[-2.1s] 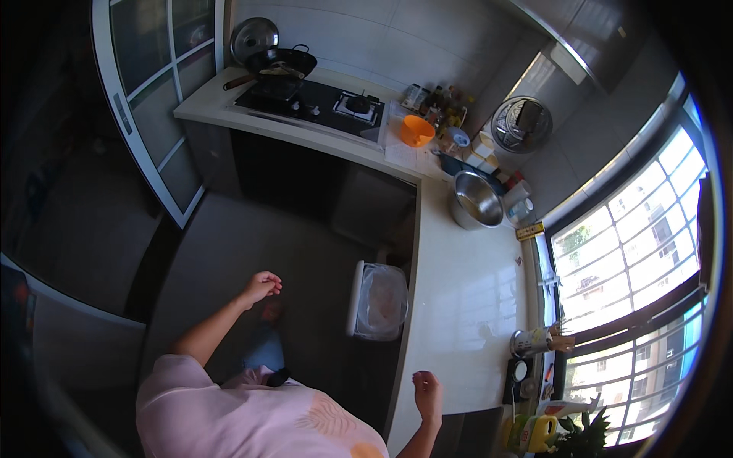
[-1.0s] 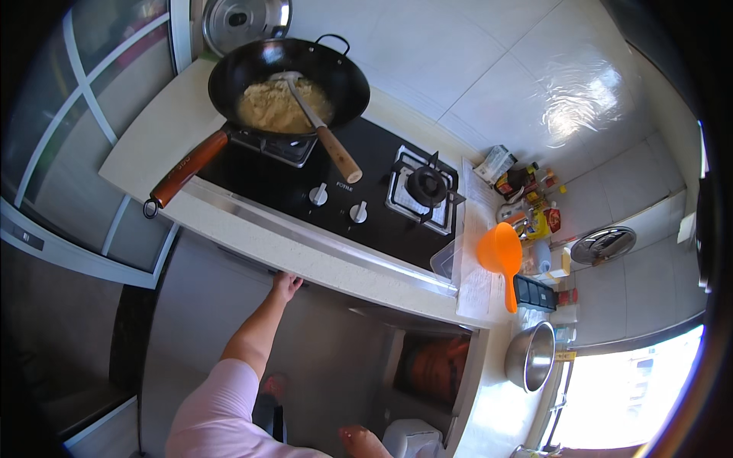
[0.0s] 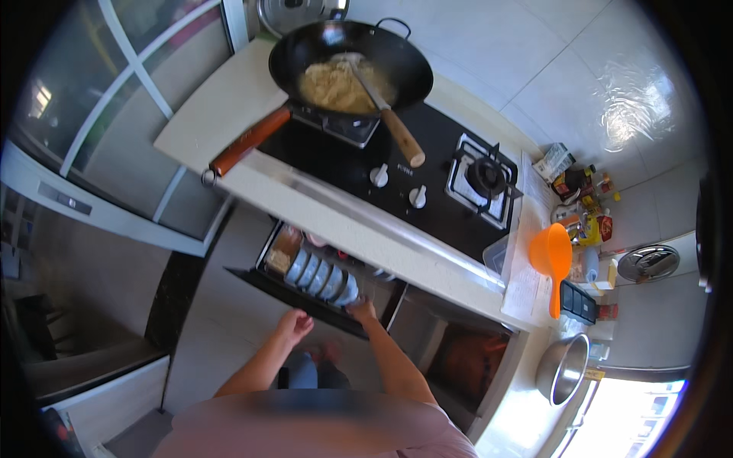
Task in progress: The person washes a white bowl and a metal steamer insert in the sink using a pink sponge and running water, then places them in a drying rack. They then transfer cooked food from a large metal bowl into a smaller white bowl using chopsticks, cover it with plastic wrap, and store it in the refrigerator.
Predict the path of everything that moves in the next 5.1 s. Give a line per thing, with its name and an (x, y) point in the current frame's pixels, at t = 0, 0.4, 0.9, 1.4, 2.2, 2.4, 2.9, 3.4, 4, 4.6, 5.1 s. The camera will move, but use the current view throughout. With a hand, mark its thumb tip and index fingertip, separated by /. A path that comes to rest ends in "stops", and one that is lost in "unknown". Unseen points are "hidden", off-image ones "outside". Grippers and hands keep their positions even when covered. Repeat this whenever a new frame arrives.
large stainless steel bowl: (564, 369) (564, 369) (564, 369) (564, 369) (564, 369) (564, 369) (560, 373) (560, 388) (530, 437) outside outside
small white bowl: (348, 293) (352, 291) (382, 322) (431, 363) (514, 438) (514, 439) (501, 449) outside outside outside outside
black dish drawer with wire rack: (321, 289) (321, 289) (322, 284) (337, 261) hidden hidden hidden hidden hidden hidden hidden
left hand: (302, 314)/(302, 314) (299, 321)/(303, 318) (307, 311)/(310, 310) (328, 248)/(332, 246) (429, 325)/(431, 323) (510, 360)/(510, 359) (568, 337)/(562, 335) (570, 352)/(570, 351) (540, 401)/(540, 398) (503, 437)/(505, 434) outside/(483, 454)
right hand: (345, 307)/(362, 293) (339, 300)/(361, 295) (399, 334)/(391, 334) (437, 385)/(425, 375) (492, 446)/(489, 441) (493, 445)/(491, 440) (478, 454)/(479, 451) outside outside outside outside

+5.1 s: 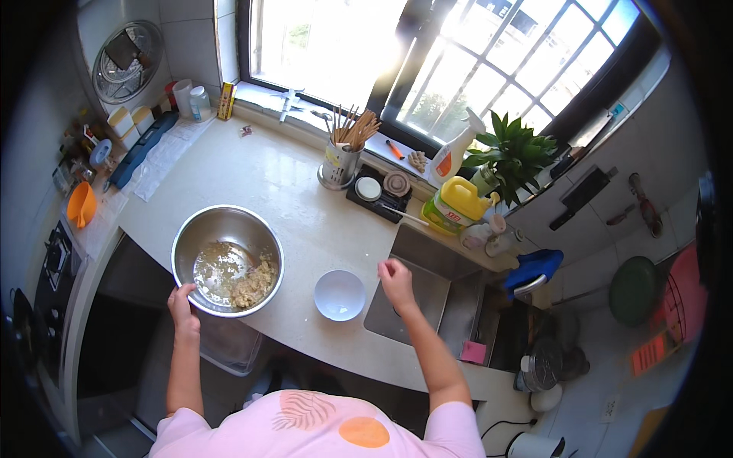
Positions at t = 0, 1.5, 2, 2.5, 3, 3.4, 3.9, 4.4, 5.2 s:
large stainless steel bowl: (228, 261) (238, 252) (238, 252) (238, 252) (246, 254) (270, 273) (298, 285) (306, 291) (316, 291)
pair of wooden chopsticks with red and pink ends: hidden (366, 136) (297, 275) (413, 324) (386, 309) (361, 301) (357, 291) (347, 310) (375, 290)
left hand: (190, 287)/(189, 279) (185, 283)/(182, 279) (290, 269)/(312, 270) (213, 267)/(208, 272) (207, 266)/(202, 268) (216, 277)/(204, 281) (235, 296)/(224, 293) (242, 299)/(232, 295) (250, 300)/(241, 293)
right hand: (381, 265)/(381, 266) (375, 119)/(378, 123) (339, 338)/(345, 320) (432, 317)/(417, 327) (402, 302)/(394, 303) (370, 295)/(361, 296) (334, 287)/(338, 285) (331, 300)/(331, 299) (368, 296)/(369, 296)

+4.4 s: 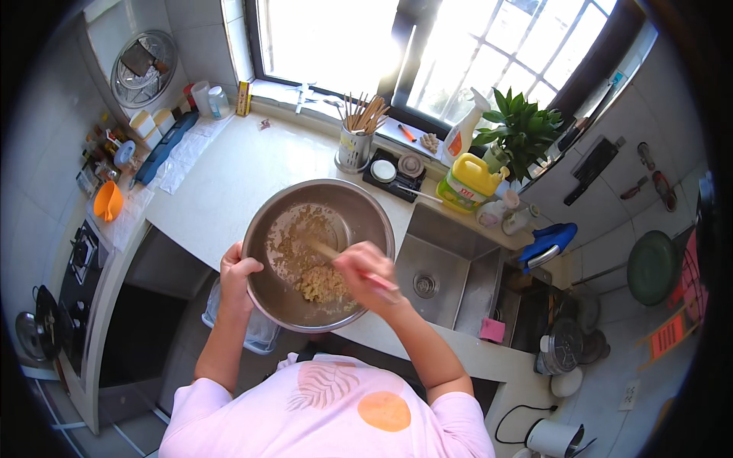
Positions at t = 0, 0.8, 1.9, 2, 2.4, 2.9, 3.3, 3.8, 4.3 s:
large stainless steel bowl: (318, 255) (328, 254) (329, 255) (332, 253) (334, 251) (336, 250) (331, 243) (328, 235) (339, 233)
pair of wooden chopsticks with red and pink ends: (355, 269) (381, 251) (366, 283) (364, 248) (372, 277) (372, 271) (370, 264) (398, 252) (386, 261)
left hand: (259, 264)/(250, 260) (266, 264)/(258, 257) (265, 262)/(259, 255) (267, 261)/(260, 254) (270, 257)/(261, 252) (271, 254)/(260, 251) (269, 223)/(259, 243) (268, 218)/(257, 244) (298, 222)/(277, 242)
right hand: (340, 260)/(340, 259) (375, 257)/(376, 256) (352, 272)/(354, 271) (355, 260)/(356, 258) (355, 269)/(354, 266) (357, 261)/(357, 260) (364, 259)/(364, 258) (407, 242)/(399, 248) (387, 246)/(379, 252)

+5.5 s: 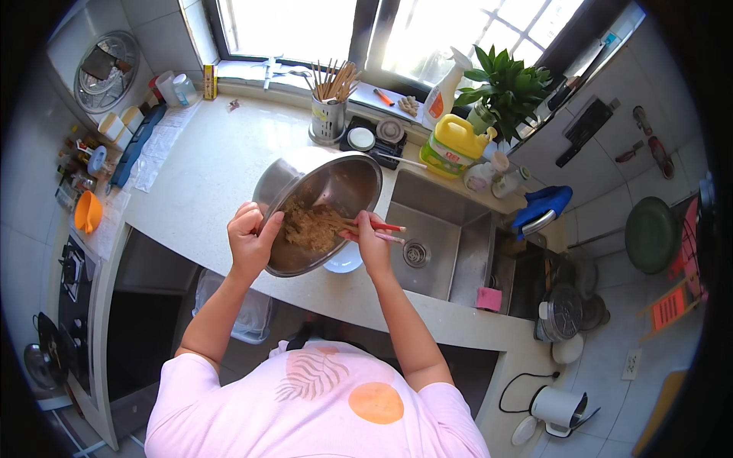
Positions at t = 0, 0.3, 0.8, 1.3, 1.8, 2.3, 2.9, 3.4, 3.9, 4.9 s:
large stainless steel bowl: (317, 212) (322, 212) (329, 207) (330, 208) (329, 205) (325, 201) (329, 205) (323, 199) (313, 193) (306, 202)
pair of wooden chopsticks with red and pink ends: (366, 229) (375, 241) (382, 239) (387, 247) (395, 267) (374, 271) (393, 239) (378, 221) (363, 214) (358, 246)
left hand: (281, 213)/(253, 235) (288, 215)/(262, 235) (300, 217)/(273, 233) (309, 223)/(285, 241) (309, 223)/(285, 242) (298, 217)/(274, 238) (292, 214)/(266, 237) (268, 200)/(250, 228) (243, 198)/(244, 225) (241, 209)/(238, 239)
right hand: (363, 213)/(355, 219) (374, 225)/(365, 231) (398, 231)/(390, 235) (387, 234)/(378, 240) (395, 255)/(389, 259) (375, 260)/(372, 262) (404, 225)/(396, 228) (379, 206)/(375, 207) (361, 209)/(358, 209) (357, 234)/(350, 237)

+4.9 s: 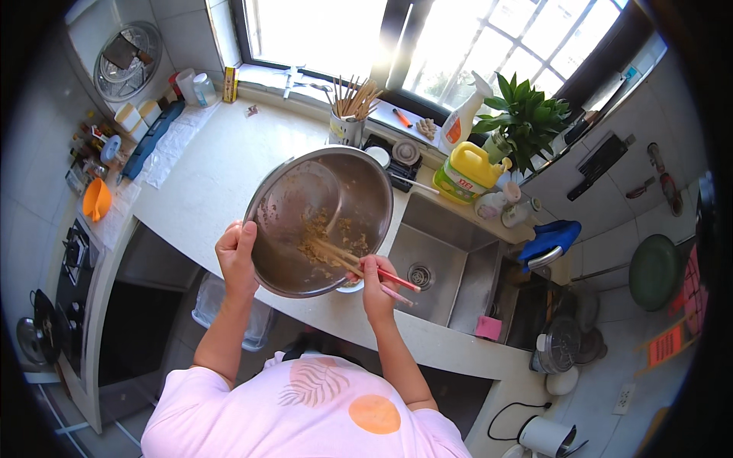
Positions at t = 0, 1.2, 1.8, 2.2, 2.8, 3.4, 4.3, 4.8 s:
large stainless steel bowl: (318, 221) (322, 221) (324, 220) (335, 224) (327, 228) (328, 228) (328, 226) (335, 228)
pair of wooden chopsticks with red and pink ends: (365, 269) (402, 253) (384, 287) (376, 271) (368, 276) (365, 280) (362, 306) (403, 269)
left hand: (252, 222)/(247, 251) (253, 227)/(239, 255) (260, 225)/(241, 252) (268, 231)/(246, 257) (272, 242)/(245, 265) (281, 240)/(253, 264) (289, 233)/(260, 259) (294, 235)/(264, 260)
right hand: (366, 256)/(359, 258) (397, 252)/(393, 252) (398, 281)/(394, 280) (375, 263)/(371, 264) (363, 267)/(358, 270) (359, 271)/(356, 270) (363, 316)/(358, 314) (413, 270)/(404, 268)

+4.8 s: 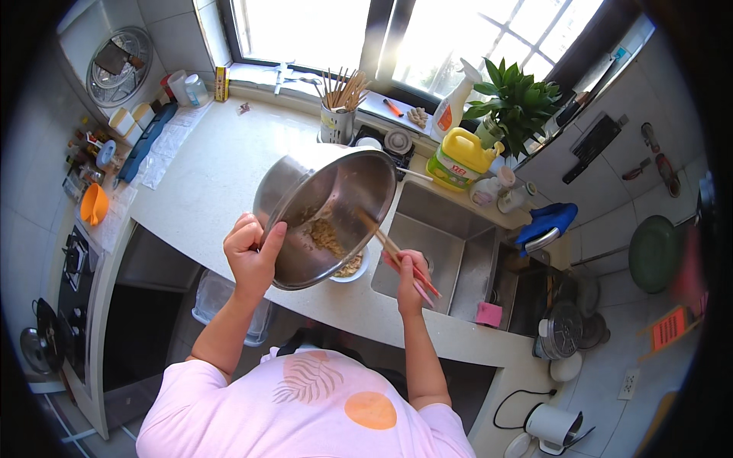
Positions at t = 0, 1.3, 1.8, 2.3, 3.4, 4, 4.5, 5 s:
large stainless steel bowl: (325, 215) (333, 218) (339, 221) (337, 224) (331, 232) (331, 231) (330, 229) (325, 233)
pair of wooden chopsticks with red and pink ends: (397, 256) (381, 265) (387, 267) (388, 263) (360, 291) (371, 302) (362, 303) (379, 293)
left hand: (284, 224)/(256, 251) (296, 230)/(268, 253) (303, 234)/(276, 257) (302, 237)/(278, 261) (307, 232)/(284, 258) (320, 234)/(298, 260) (311, 231)/(289, 258) (309, 233)/(287, 260)
right hand: (407, 257)/(398, 256) (380, 253)/(376, 256) (398, 260)/(390, 261) (399, 263)/(391, 262) (364, 292)/(357, 288) (365, 290)/(361, 288) (371, 297)/(362, 295) (390, 293)/(380, 291)

